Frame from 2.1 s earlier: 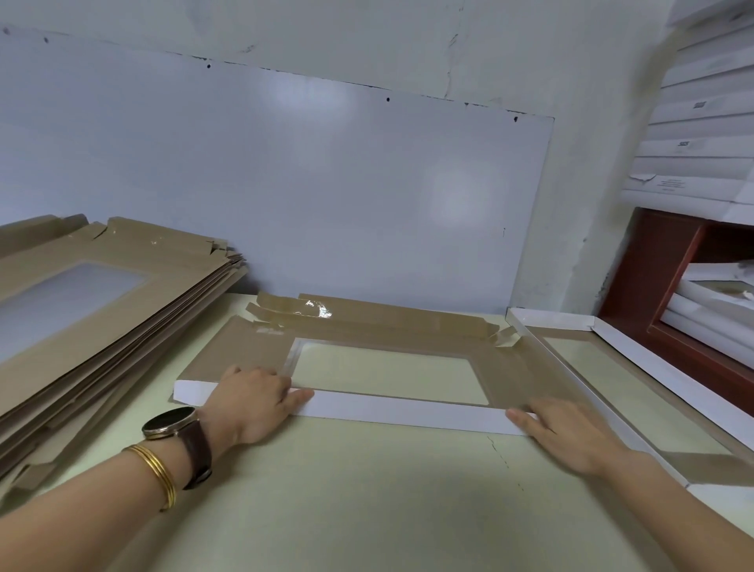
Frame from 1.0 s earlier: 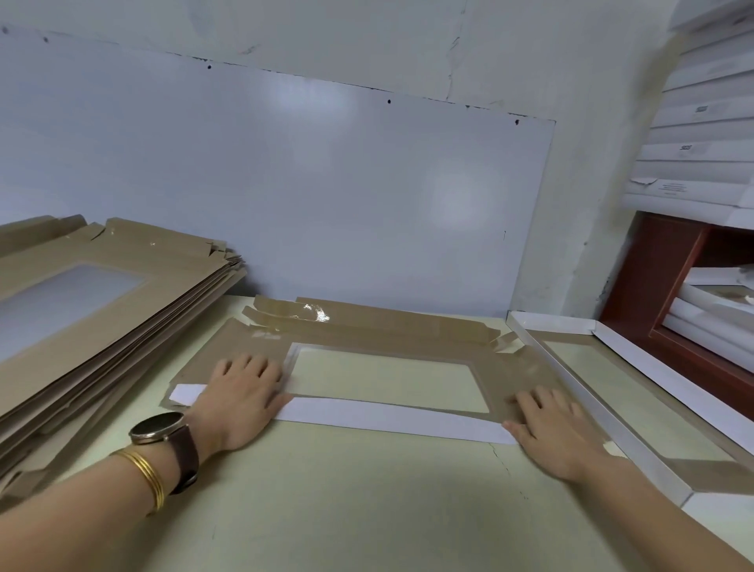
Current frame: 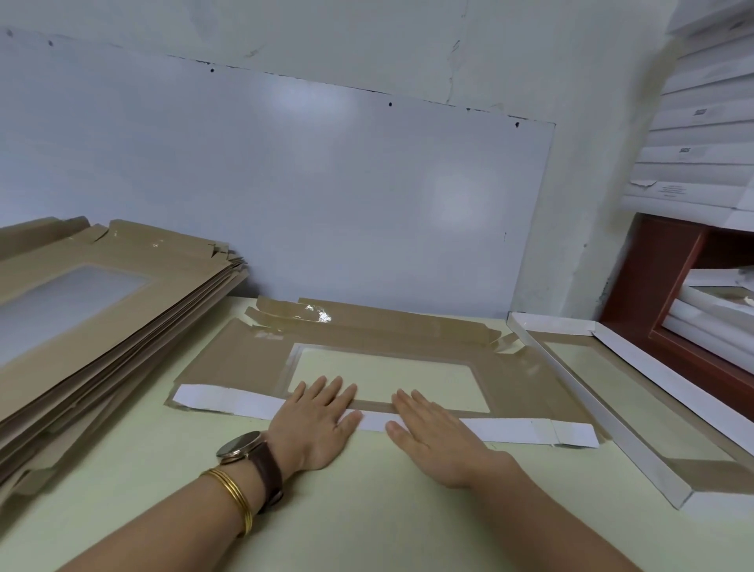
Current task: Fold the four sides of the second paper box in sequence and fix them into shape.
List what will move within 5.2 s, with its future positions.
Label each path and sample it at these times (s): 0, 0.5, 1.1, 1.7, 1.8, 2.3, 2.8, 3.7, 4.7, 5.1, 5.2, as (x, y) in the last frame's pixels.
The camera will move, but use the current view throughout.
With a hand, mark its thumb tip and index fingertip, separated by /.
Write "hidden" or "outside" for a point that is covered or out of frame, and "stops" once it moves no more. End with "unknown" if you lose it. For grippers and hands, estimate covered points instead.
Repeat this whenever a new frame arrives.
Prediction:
left hand: (356, 408)/(354, 378) (303, 393)/(303, 369) (282, 388)/(272, 364) (248, 376)/(247, 385) (255, 369)/(254, 389) (426, 399)/(419, 403) (441, 426)/(421, 423) (364, 414)/(399, 404) (347, 395)/(345, 395) (373, 384)/(352, 404) (360, 388)/(352, 406)
right hand: (389, 425)/(394, 393) (475, 419)/(473, 394) (520, 422)/(518, 396) (520, 422)/(519, 398) (520, 423)/(520, 399) (478, 441)/(493, 451) (474, 417)/(491, 443) (459, 395)/(454, 382) (376, 446)/(395, 438) (348, 422)/(361, 441) (358, 417)/(364, 448)

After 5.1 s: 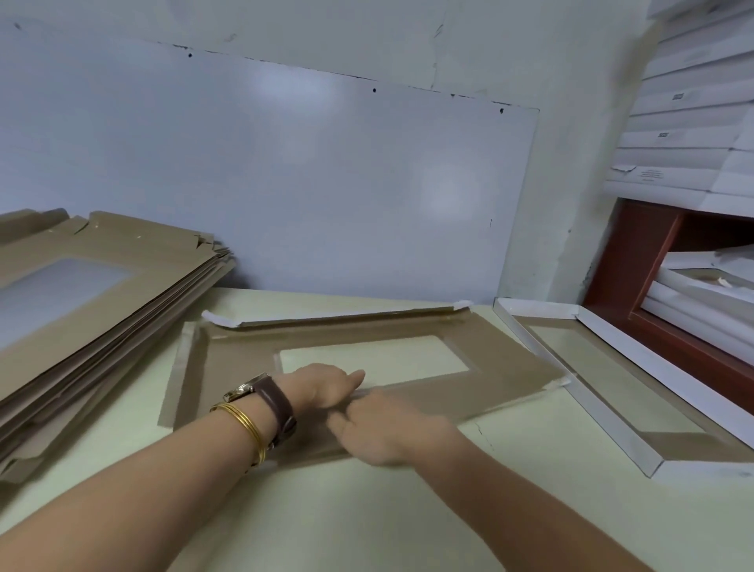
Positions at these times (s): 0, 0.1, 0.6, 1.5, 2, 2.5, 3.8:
left hand: (361, 369)/(341, 389) (348, 374)/(341, 391) (339, 378)/(342, 371) (311, 387)/(296, 386) (311, 389)/(335, 345) (359, 400)/(359, 368) (281, 385)/(284, 359)
right hand: (335, 405)/(349, 424) (345, 400)/(351, 430) (488, 455)/(469, 432) (458, 395)/(487, 393) (442, 389)/(439, 348) (366, 411)/(370, 377) (440, 406)/(434, 379)

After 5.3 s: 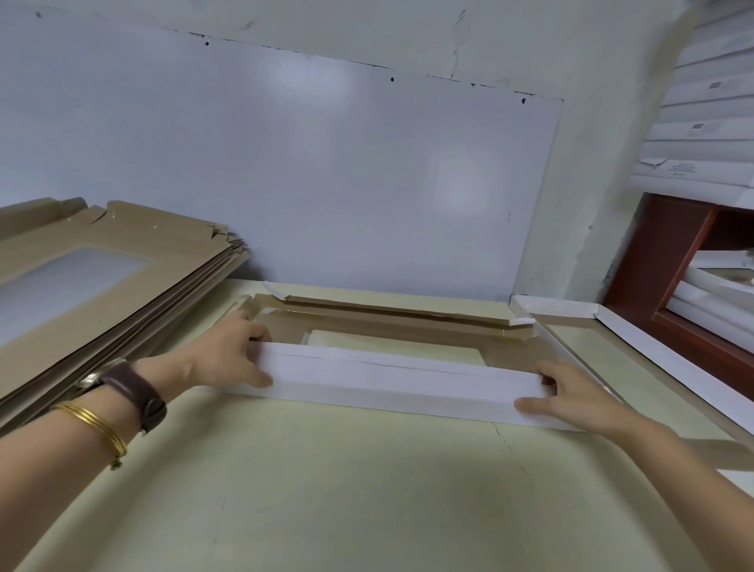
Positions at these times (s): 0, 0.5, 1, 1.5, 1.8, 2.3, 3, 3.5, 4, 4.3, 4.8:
left hand: (270, 384)/(267, 361) (278, 382)/(258, 379) (342, 398)/(361, 368) (377, 410)/(375, 374) (332, 394)/(330, 363) (279, 379)/(282, 353) (274, 398)/(300, 386) (331, 410)/(326, 407) (322, 382)/(314, 394) (327, 372)/(310, 389) (296, 370)/(273, 381)
right hand: (517, 404)/(534, 395) (515, 402)/(551, 409) (469, 417)/(444, 373) (372, 411)/(381, 379) (434, 415)/(438, 382) (496, 412)/(496, 385) (498, 422)/(492, 404) (478, 425)/(465, 419) (483, 406)/(490, 423) (477, 394)/(488, 410) (496, 397)/(518, 415)

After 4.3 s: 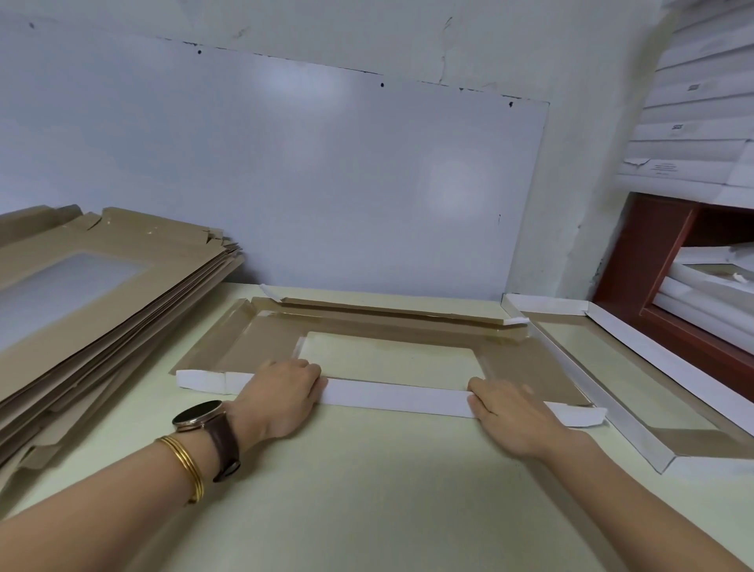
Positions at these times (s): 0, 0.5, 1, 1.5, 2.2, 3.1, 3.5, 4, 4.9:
brown and white cardboard box blank with window: (389, 363) (385, 362) (384, 362) (386, 362) (384, 361) (386, 361) (389, 360) (395, 354) (401, 351)
left hand: (323, 370)/(307, 387) (293, 369)/(271, 380) (276, 367)/(245, 381) (353, 384)/(369, 363) (319, 380)/(311, 353) (255, 369)/(242, 346) (255, 359)/(248, 357) (372, 387)/(371, 354) (416, 394)/(402, 412)
right hand: (469, 389)/(480, 404) (488, 392)/(509, 408) (486, 390)/(511, 402) (417, 392)/(410, 356) (452, 405)/(457, 376) (515, 407)/(516, 379) (515, 408)/(516, 383) (472, 418)/(494, 430) (438, 391)/(451, 404)

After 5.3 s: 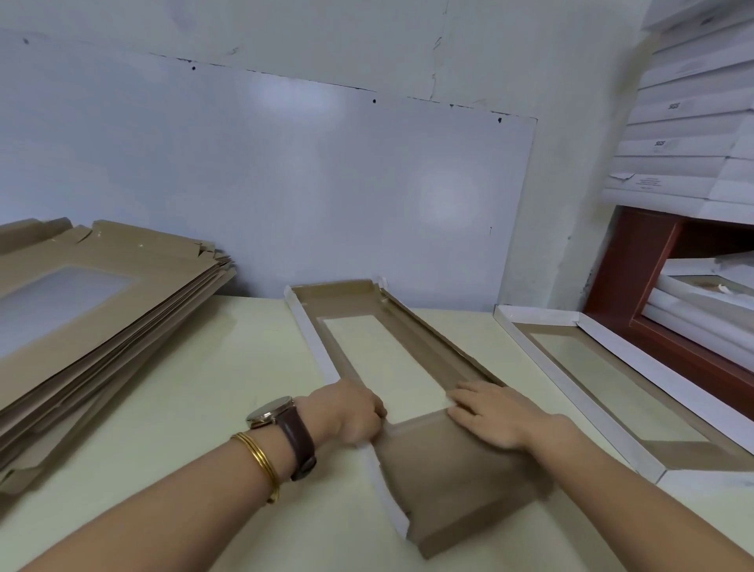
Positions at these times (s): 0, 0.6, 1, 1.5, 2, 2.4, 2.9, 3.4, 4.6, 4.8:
left hand: (369, 414)/(384, 407) (329, 411)/(354, 400) (312, 404)/(337, 394) (272, 432)/(306, 440) (331, 462)/(339, 410) (304, 496)/(343, 418) (314, 468)/(310, 450) (318, 401)/(305, 397) (345, 415)/(327, 381) (341, 413)/(319, 379)
right hand: (450, 404)/(446, 396) (442, 441)/(464, 448) (449, 461)/(446, 435) (501, 509)/(437, 468) (449, 461)/(434, 426) (457, 517)/(435, 417) (447, 442)/(455, 449) (437, 400)/(455, 404) (423, 423)/(438, 392) (435, 421)/(454, 394)

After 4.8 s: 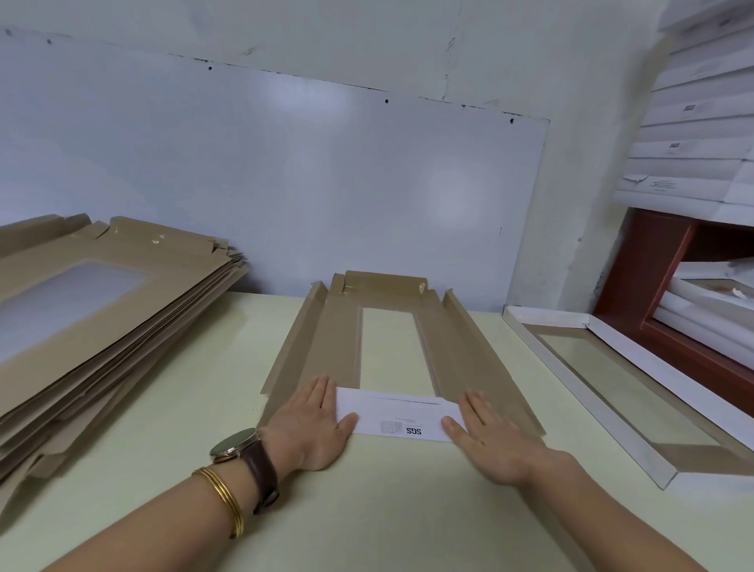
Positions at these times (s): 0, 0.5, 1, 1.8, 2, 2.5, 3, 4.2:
left hand: (353, 409)/(331, 376) (353, 406)/(343, 392) (337, 379)/(342, 364) (401, 449)/(400, 400) (399, 459)/(385, 407) (391, 462)/(355, 403) (371, 453)/(351, 429) (370, 415)/(381, 403)
right hand: (445, 419)/(463, 393) (464, 401)/(466, 413) (473, 402)/(472, 388) (386, 456)/(396, 407) (387, 466)/(398, 413) (451, 461)/(465, 415) (451, 455)/(452, 408) (421, 412)/(403, 393)

